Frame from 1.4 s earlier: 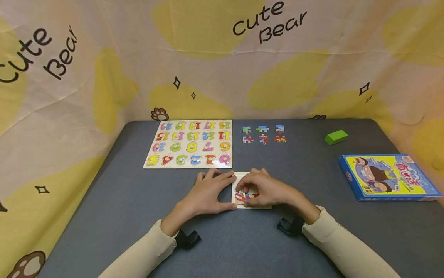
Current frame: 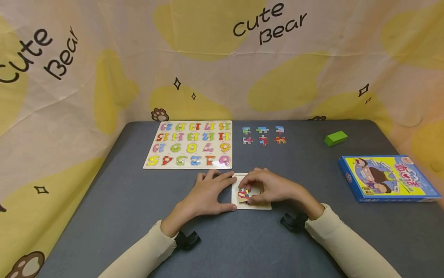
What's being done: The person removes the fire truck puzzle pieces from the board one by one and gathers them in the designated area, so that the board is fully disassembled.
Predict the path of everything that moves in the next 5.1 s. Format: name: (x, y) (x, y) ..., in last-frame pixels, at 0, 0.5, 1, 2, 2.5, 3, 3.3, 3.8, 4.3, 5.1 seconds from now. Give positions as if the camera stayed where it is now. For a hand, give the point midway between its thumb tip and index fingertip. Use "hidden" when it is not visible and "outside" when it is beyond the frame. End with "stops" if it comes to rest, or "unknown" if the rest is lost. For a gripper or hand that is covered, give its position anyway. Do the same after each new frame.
jigsaw piece with red and white stripes: (243, 196) (249, 169) (249, 156) (248, 155) stops
right hand: (242, 196) (246, 171) (247, 157) (249, 157) (249, 154) (249, 153) (252, 156) (248, 186) (247, 199) (250, 200)

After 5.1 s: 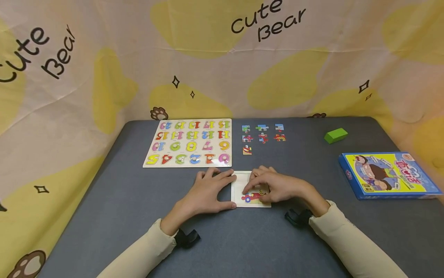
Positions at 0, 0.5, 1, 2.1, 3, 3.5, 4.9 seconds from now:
jigsaw piece with red truck body and wheel: (249, 198) (249, 198) (249, 197) (252, 186) (269, 156) (265, 152) (263, 150)
right hand: (249, 198) (249, 198) (248, 200) (249, 188) (267, 157) (262, 153) (264, 151)

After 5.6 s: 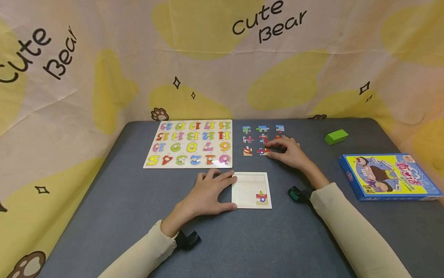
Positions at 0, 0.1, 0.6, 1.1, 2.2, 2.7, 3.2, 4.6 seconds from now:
jigsaw corner piece with blue wheel: (262, 198) (262, 198) (262, 198) (262, 198) (262, 199) (261, 198) (261, 197) (272, 175)
right hand: (265, 150) (265, 150) (262, 164) (257, 189) (257, 200) (257, 200) (257, 200) (268, 176)

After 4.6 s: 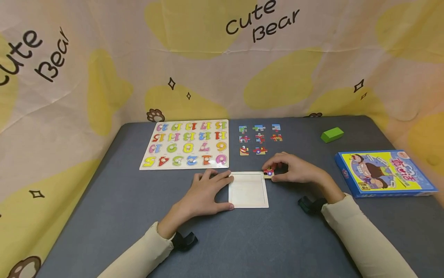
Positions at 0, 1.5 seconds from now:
jigsaw corner piece with blue wheel: (268, 174) (279, 150)
right hand: (264, 175) (276, 151)

